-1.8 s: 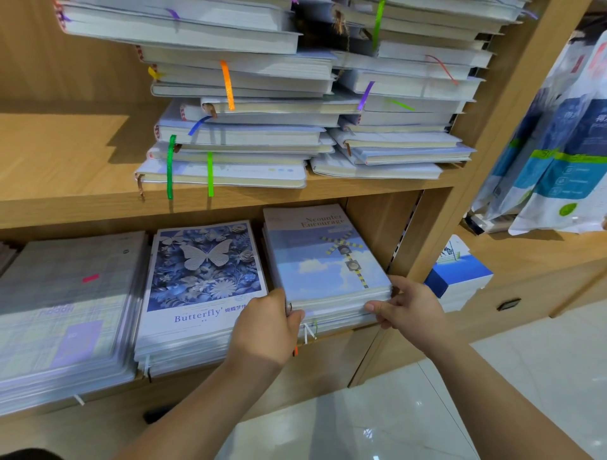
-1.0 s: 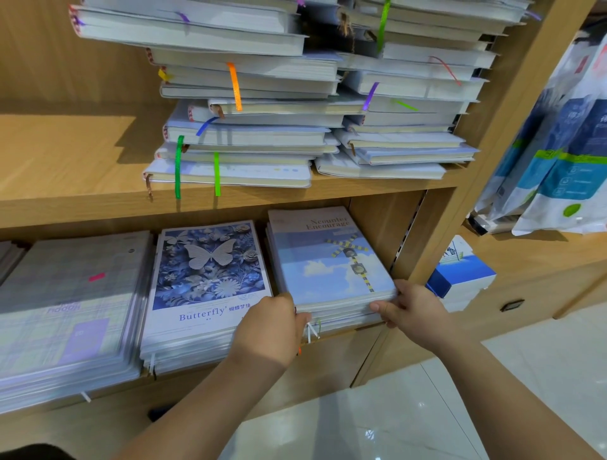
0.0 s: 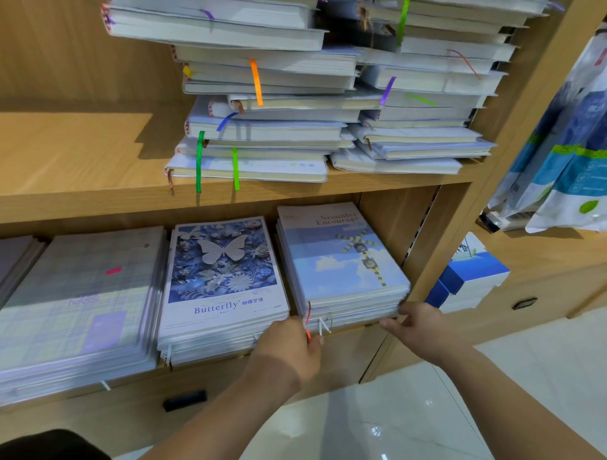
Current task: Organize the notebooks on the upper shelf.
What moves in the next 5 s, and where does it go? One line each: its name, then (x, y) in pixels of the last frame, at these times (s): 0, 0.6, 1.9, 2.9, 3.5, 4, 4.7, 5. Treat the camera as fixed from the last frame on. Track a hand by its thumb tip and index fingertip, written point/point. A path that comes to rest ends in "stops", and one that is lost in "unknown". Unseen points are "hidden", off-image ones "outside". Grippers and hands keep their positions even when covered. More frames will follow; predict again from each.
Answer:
stack of sky-blue notebooks: (341, 260) (341, 259) (275, 189) (275, 189) hidden hidden hidden hidden
left hand: (318, 333)/(302, 340) (311, 319)/(301, 326) outside outside outside outside outside outside
right hand: (379, 318)/(397, 327) (381, 314)/(390, 313) outside outside outside outside outside outside

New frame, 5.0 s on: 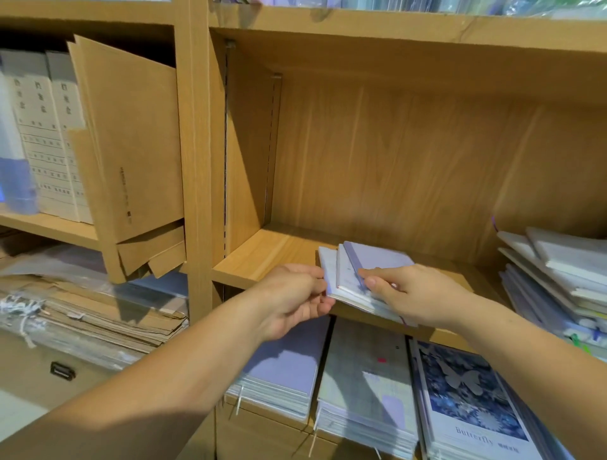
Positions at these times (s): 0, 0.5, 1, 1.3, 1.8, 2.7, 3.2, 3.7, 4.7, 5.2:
bunch of lavender notebooks: (370, 275) (366, 282) (362, 280) (356, 281) (296, 256) (293, 257) (284, 254) (285, 254) (277, 253) (277, 253)
bunch of grey notebooks with purple ribbon: (567, 258) (567, 258) (567, 258) (567, 258) (567, 258) (567, 258) (567, 258) (567, 258) (601, 261) (520, 244)
left hand: (323, 289)/(330, 278) (320, 286)/(319, 290) (316, 302)/(337, 297) (328, 321)/(329, 306) (260, 282)/(256, 277) (255, 282)/(248, 274) (249, 277)/(241, 271) (252, 269)/(244, 267) (561, 245)/(554, 262) (482, 230)/(488, 241)
right hand: (367, 274)/(356, 270) (381, 284)/(392, 279) (378, 297)/(385, 282) (374, 332)/(380, 290) (297, 296)/(313, 268) (294, 296)/(305, 296) (280, 292)/(285, 280) (284, 284)/(315, 295) outside (599, 233)/(582, 258)

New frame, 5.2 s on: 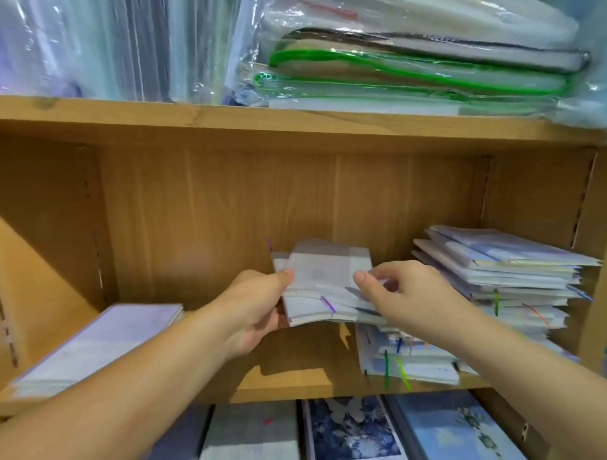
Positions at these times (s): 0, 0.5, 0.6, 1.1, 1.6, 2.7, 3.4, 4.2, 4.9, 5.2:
bunch of grey notebooks with purple ribbon: (327, 282) (239, 355) (238, 355) (226, 338) (231, 338) (228, 374) stops
blue notebook with orange ribbon: (387, 305) (387, 305) (387, 305) (387, 305) (387, 305) (387, 305) (406, 288) (194, 326) (194, 336) (192, 358)
left hand: (292, 277)/(302, 285) (223, 388)/(183, 400) (224, 425)/(186, 406) (178, 388)/(143, 401) (172, 397)/(148, 382) (329, 329)/(321, 336) (361, 279)/(358, 283) (167, 335)/(143, 357) (167, 386)/(133, 382) (205, 341)/(184, 335)
right hand: (356, 269)/(361, 288) (236, 403)/(262, 347) (244, 427)/(256, 349) (214, 386)/(237, 342) (221, 391)/(264, 374) (335, 320)/(361, 332) (421, 311)/(436, 295) (214, 365)/(238, 355) (211, 396)/(239, 387) (252, 369)/(289, 355)

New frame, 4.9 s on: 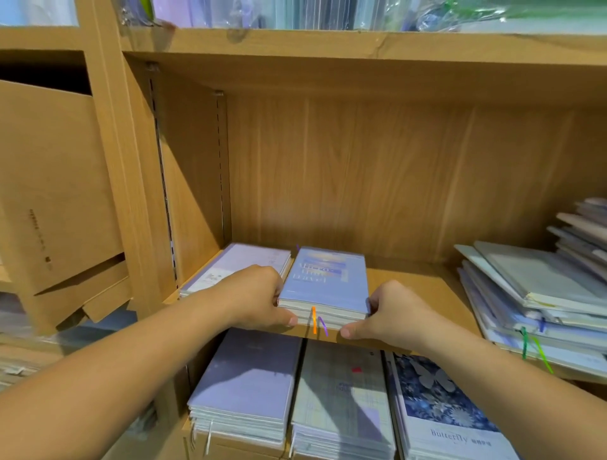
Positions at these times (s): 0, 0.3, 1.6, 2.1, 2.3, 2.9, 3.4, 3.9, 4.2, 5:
blue notebook with orange ribbon: (327, 279) (361, 314) stops
grey-green notebook with yellow ribbon: (543, 277) (543, 277) (544, 236) (340, 259) (330, 272) (327, 273) (329, 274) (334, 273) stops
mint-green notebook: (484, 267) (484, 267) (484, 267) (484, 267) (484, 267) (484, 267) (484, 267) (484, 267) (532, 278) (429, 306)
left hand: (298, 318)/(271, 309) (341, 285)/(320, 276) (496, 239)/(500, 261) (303, 247)/(289, 278) (291, 267)/(273, 288) (304, 301)/(270, 301) (298, 324)/(270, 302) (379, 294)/(344, 302) (530, 288)/(512, 312) (410, 298)/(394, 319)
right hand: (339, 335)/(365, 332) (388, 317)/(417, 312) (569, 287)/(575, 272) (360, 279)/(375, 262) (348, 293)/(356, 289) (335, 316)/(356, 315) (341, 337)/(355, 327) (425, 313)/(446, 313) (590, 299)/(579, 301) (436, 348)/(479, 356)

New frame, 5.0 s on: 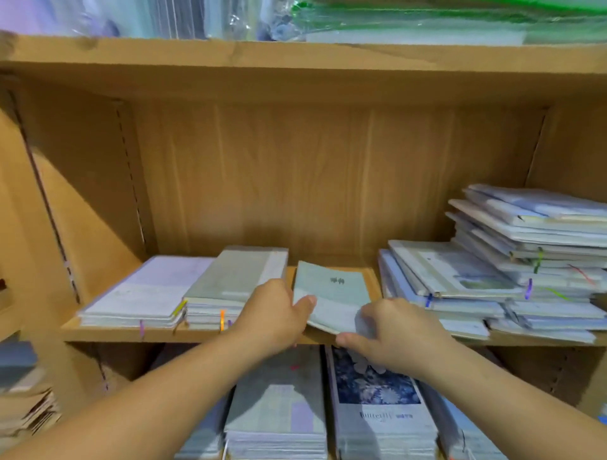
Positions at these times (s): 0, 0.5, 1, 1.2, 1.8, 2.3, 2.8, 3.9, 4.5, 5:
mint-green notebook: (332, 297) (330, 296) (343, 327) (343, 327) (343, 327) (343, 327) (343, 327) (343, 327) (343, 327) hidden
green notebook with landscape picture: (451, 268) (451, 268) (451, 268) (463, 266) (440, 267) (330, 295) (330, 295) (331, 298) (328, 304) (328, 304)
pair of grey-green and blue notebooks: (451, 304) (451, 304) (451, 304) (451, 304) (451, 304) (451, 304) (451, 304) (451, 304) (451, 304) (487, 263)
left hand: (313, 292)/(299, 314) (305, 322)/(283, 332) (387, 297)/(373, 306) (437, 280)/(421, 289) (392, 273)/(396, 282) (299, 302)/(277, 326) (302, 319)/(293, 338) (298, 322)/(285, 328) (373, 309)/(366, 301) (443, 307)/(427, 291)
right hand: (333, 336)/(373, 337) (344, 333)/(388, 334) (420, 290)/(438, 303) (479, 297)/(477, 286) (459, 303)/(460, 279) (355, 326)/(366, 304) (359, 330)/(375, 312) (359, 335)/(381, 323) (433, 301)/(452, 309) (460, 309)/(458, 273)

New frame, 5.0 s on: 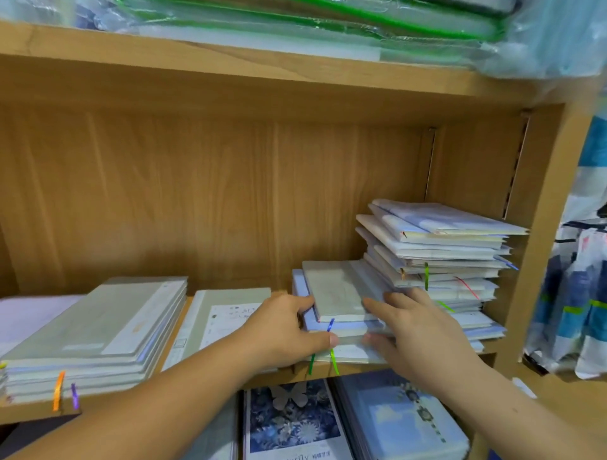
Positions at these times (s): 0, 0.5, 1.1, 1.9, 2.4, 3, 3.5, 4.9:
pair of grey-green and blue notebooks: (341, 294) (341, 294) (80, 305) (36, 315) (57, 309) (53, 310) (67, 309) (99, 307)
blue-white notebooks with lime ribbon: (346, 352) (346, 352) (346, 352) (346, 352) (346, 352) (346, 352) (346, 352) (315, 314)
left hand: (339, 334)/(329, 315) (330, 289)/(321, 305) (83, 303)/(60, 346) (11, 311)/outside (37, 351)/(47, 308) (26, 333)/outside (30, 347)/(3, 362) (238, 351)/(229, 341)
right hand: (358, 333)/(358, 293) (369, 334)/(381, 302) (190, 309)/(205, 280) (87, 311)/(138, 292) (78, 347)/(117, 303) (82, 343)/(120, 359) (78, 345)/(135, 361) (338, 357)/(352, 321)

